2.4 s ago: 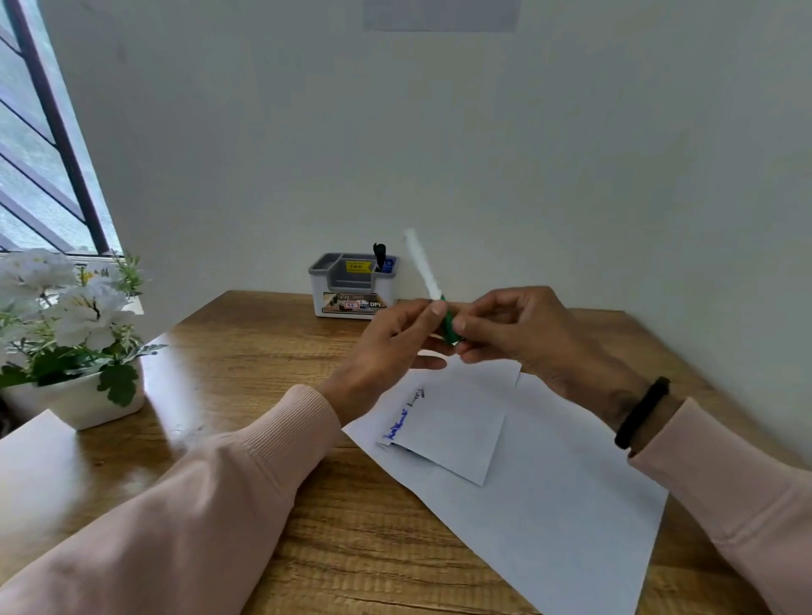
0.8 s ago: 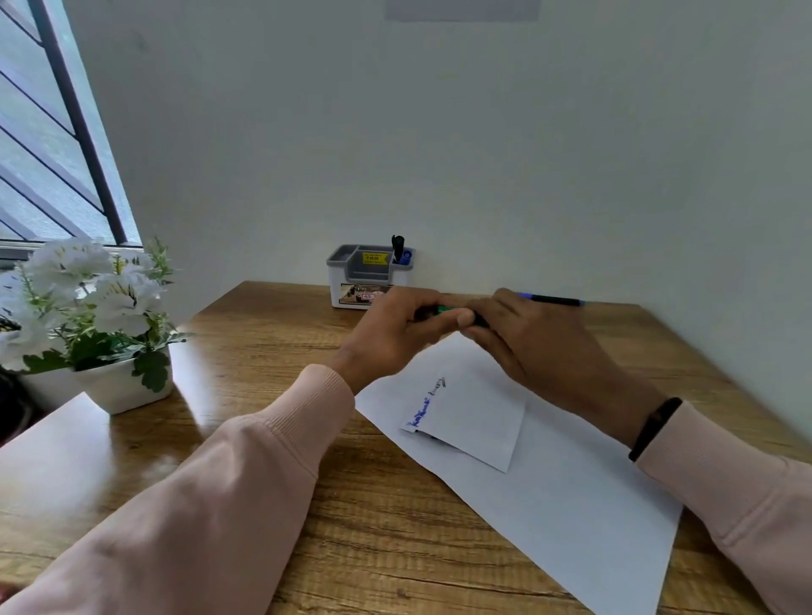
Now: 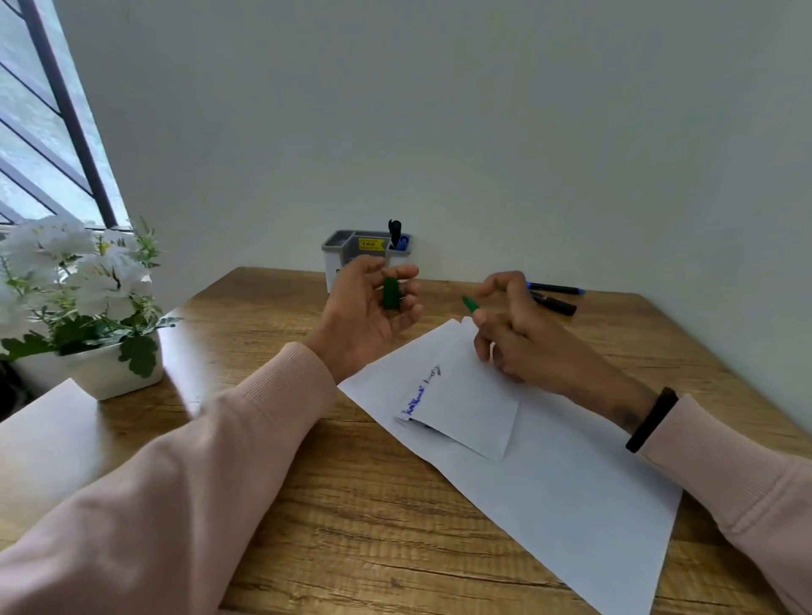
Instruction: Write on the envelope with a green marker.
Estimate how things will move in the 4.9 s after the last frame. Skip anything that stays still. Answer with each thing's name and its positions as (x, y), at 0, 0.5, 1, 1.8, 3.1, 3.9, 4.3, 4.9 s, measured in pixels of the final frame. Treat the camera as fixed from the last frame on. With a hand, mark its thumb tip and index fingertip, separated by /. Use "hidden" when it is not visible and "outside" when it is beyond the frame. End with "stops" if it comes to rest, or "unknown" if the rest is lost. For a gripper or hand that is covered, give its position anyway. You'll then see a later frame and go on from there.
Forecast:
white and green marker: (482, 317) (526, 299) (493, 329) (489, 326) (498, 320) (501, 317) (532, 302) (488, 347)
green marker cap: (391, 293) hidden hidden hidden hidden hidden hidden (413, 321)
left hand: (387, 260)/(415, 275) (446, 398)/(457, 336) (447, 403)/(461, 340) (449, 402)/(467, 340) (446, 401)/(463, 340) (447, 404)/(462, 341) (451, 388)/(459, 338) (425, 319)/(428, 283)
right hand: (477, 311)/(476, 301) (489, 284)/(468, 313) (457, 357)/(458, 361) (455, 354)/(461, 360) (462, 344)/(469, 353) (465, 338)/(473, 349) (486, 314)/(489, 316) (458, 328)/(462, 307)

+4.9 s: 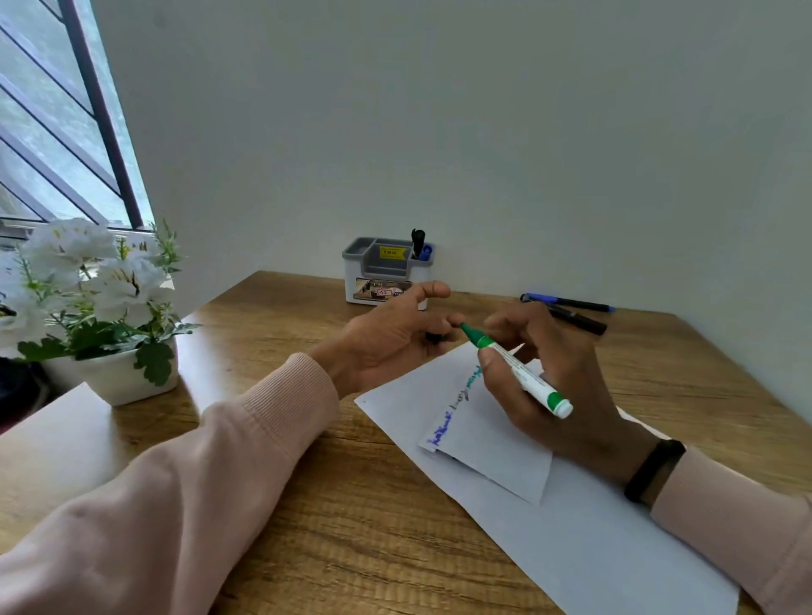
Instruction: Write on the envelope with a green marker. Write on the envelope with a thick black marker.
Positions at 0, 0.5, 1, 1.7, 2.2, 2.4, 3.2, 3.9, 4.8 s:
white and green marker: (518, 370) (538, 371) (524, 376) (478, 330) (488, 330) (502, 348) (506, 331) (369, 222) (355, 248)
green marker cap: (435, 336) (456, 329) (458, 340) (427, 306) (506, 331) (518, 347) (473, 317) (384, 199) (354, 245)
left hand: (449, 335)/(453, 296) (457, 317)/(472, 320) (461, 324)/(470, 323) (452, 304)/(453, 298) (484, 328)/(491, 317) (497, 351)/(498, 340) (469, 310)/(463, 306) (337, 284)/(335, 270) (399, 304)/(402, 298)
right hand: (486, 348)/(491, 325) (508, 341)/(507, 341) (492, 353)/(495, 348) (488, 332)/(502, 337) (488, 347)/(505, 332) (468, 365)/(529, 366) (495, 331)/(493, 314) (366, 206)/(374, 182) (557, 242)/(554, 240)

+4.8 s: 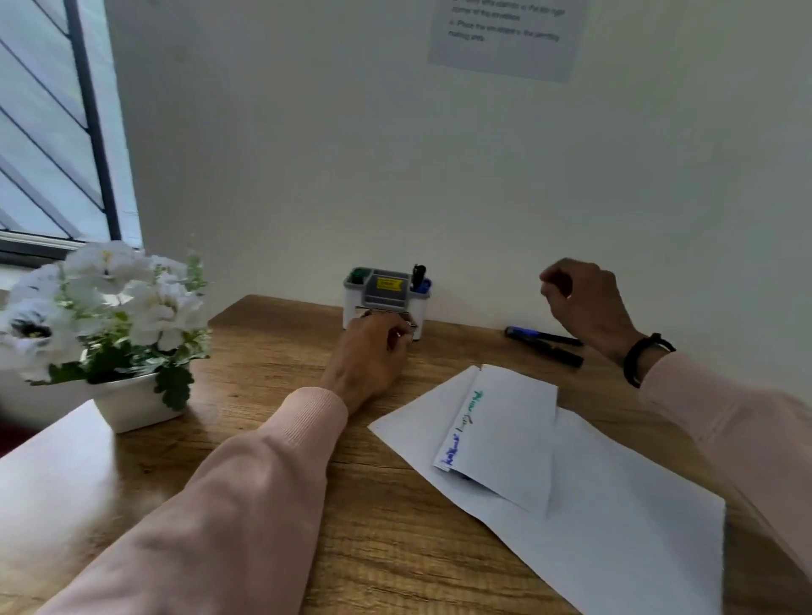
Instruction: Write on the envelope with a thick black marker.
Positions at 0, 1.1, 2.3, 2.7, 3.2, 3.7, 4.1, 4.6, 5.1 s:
thick black marker: (551, 351) (634, 326) (577, 384) (572, 355) (638, 353) (578, 397) (558, 386) stops
black marker cap: (532, 344) (576, 350) (502, 356) (460, 327) hidden hidden hidden hidden hidden
white envelope: (504, 434) (504, 434) (504, 434) (504, 434) (520, 461) (520, 485) stops
left hand: (406, 335)/(408, 329) (500, 337)/(500, 323) (511, 359)/(519, 354) (460, 317)/(474, 324) (499, 420)/(491, 376) (497, 434)/(497, 391) stops
right hand: (548, 284)/(545, 282) (571, 335)/(572, 335) (522, 372)/(513, 380) (530, 345)/(530, 358) (543, 339)/(541, 336) (510, 409)/(504, 406) (502, 393)/(508, 405) stops

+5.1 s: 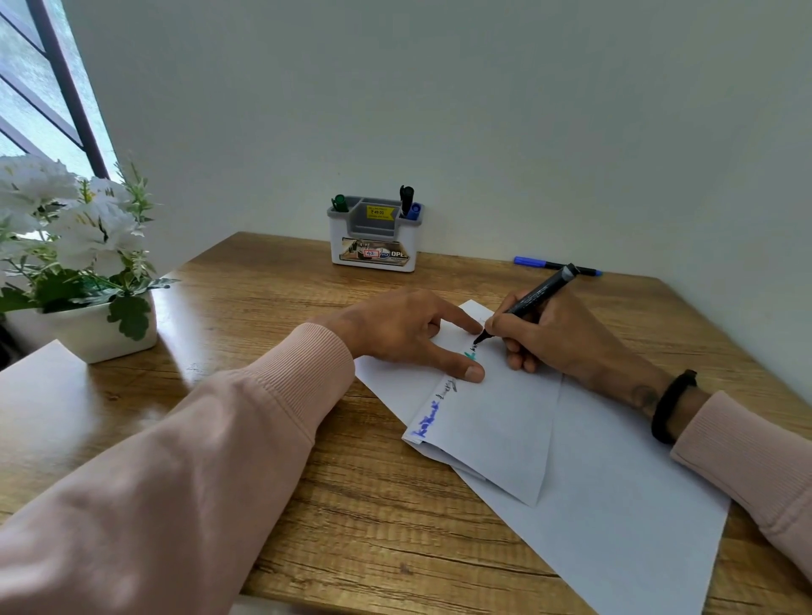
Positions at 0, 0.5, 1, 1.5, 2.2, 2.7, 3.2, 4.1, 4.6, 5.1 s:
thick black marker: (528, 303) (528, 301) (531, 302) (536, 299) (568, 283) (526, 301) (508, 323) (493, 336) (505, 350) (490, 304)
black marker cap: hidden hidden hidden hidden hidden (437, 317) (431, 283) (456, 294) (460, 311) (449, 291)
left hand: (479, 364)/(484, 321) (479, 364)/(484, 321) (479, 364)/(484, 320) (478, 365)/(483, 318) (473, 305)/(471, 283) (454, 304)/(453, 287) (446, 251)/(456, 277) (462, 253)/(485, 300) (468, 279)/(475, 324) (456, 270)/(466, 290)
right hand: (486, 319)/(496, 334) (491, 319)/(500, 332) (492, 318)/(501, 331) (500, 314)/(508, 329) (531, 278)/(530, 289) (500, 289)/(500, 277) (496, 308)/(487, 285) (480, 322)/(463, 322) (484, 325)/(477, 339) (487, 298)/(502, 274)

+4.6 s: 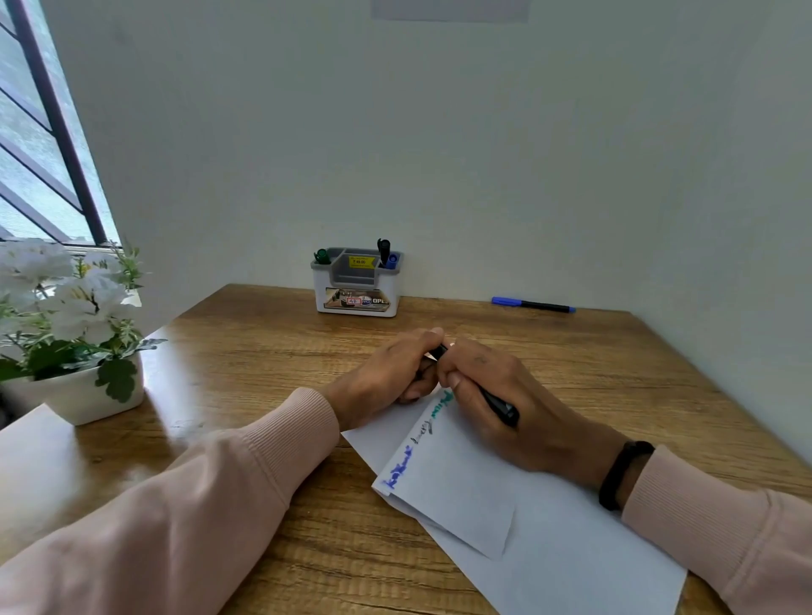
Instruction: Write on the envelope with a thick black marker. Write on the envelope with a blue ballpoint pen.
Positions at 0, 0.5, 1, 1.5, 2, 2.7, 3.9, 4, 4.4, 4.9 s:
thick black marker: (480, 391) (463, 347) (438, 308) (311, 230) (317, 238) (323, 251) stops
black marker cap: (434, 355) (423, 337) (396, 313) (281, 231) (310, 231) (320, 246) stops
blue ballpoint pen: (533, 304) (533, 304) (533, 304) (533, 304) (533, 304) (533, 304) (538, 308) (539, 299) (497, 328) (477, 331)
blue pen cap: (506, 302) (506, 302) (506, 302) (506, 302) (506, 302) (506, 302) (524, 305) (523, 292) (471, 314) (435, 302)
white envelope: (453, 472) (453, 472) (453, 472) (453, 472) (453, 472) (453, 472) (470, 427) (469, 432) (466, 449) (466, 449)
left hand: (439, 325)/(448, 368) (428, 317)/(438, 335) (398, 301)/(406, 307) (299, 226)/(285, 219) (311, 233)/(308, 207) (324, 236)/(322, 207) (484, 410)/(485, 374) (485, 412)/(485, 377) (482, 331)/(488, 325) (436, 299)/(452, 314)
right hand: (454, 370)/(448, 383) (452, 346)/(468, 321) (476, 325)/(496, 303) (467, 338)/(479, 316) (465, 340)/(477, 316) (469, 336)/(480, 316) (542, 307)/(545, 309) (538, 298)/(542, 300) (488, 324)/(485, 328) (482, 335)/(483, 368)

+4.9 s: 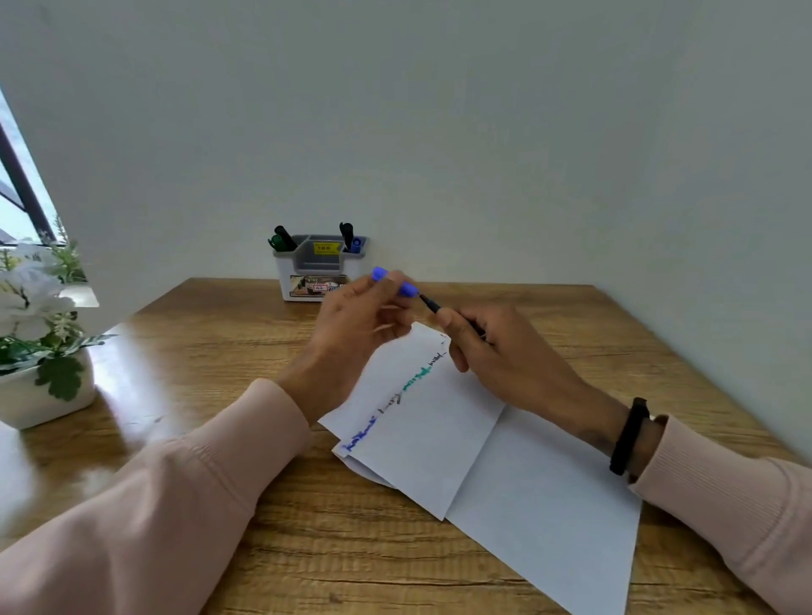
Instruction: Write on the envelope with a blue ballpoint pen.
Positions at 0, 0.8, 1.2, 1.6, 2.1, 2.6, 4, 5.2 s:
blue ballpoint pen: (438, 308) (520, 323) (485, 319) (486, 321) (486, 320) (491, 318) (545, 299) (503, 315)
blue pen cap: (395, 281) (381, 355) (391, 360) stops
left hand: (396, 278)/(412, 293) (424, 363)/(432, 344) (429, 369)/(436, 344) (428, 368)/(436, 347) (429, 369)/(437, 348) (428, 369)/(436, 347) (429, 367)/(433, 345) (430, 371)/(440, 348)
right hand: (443, 312)/(446, 345) (468, 325)/(466, 329) (451, 343)/(456, 350) (456, 343)/(463, 352) (456, 340)/(462, 349) (459, 340)/(466, 349) (500, 302)/(501, 304) (469, 336)/(477, 346)

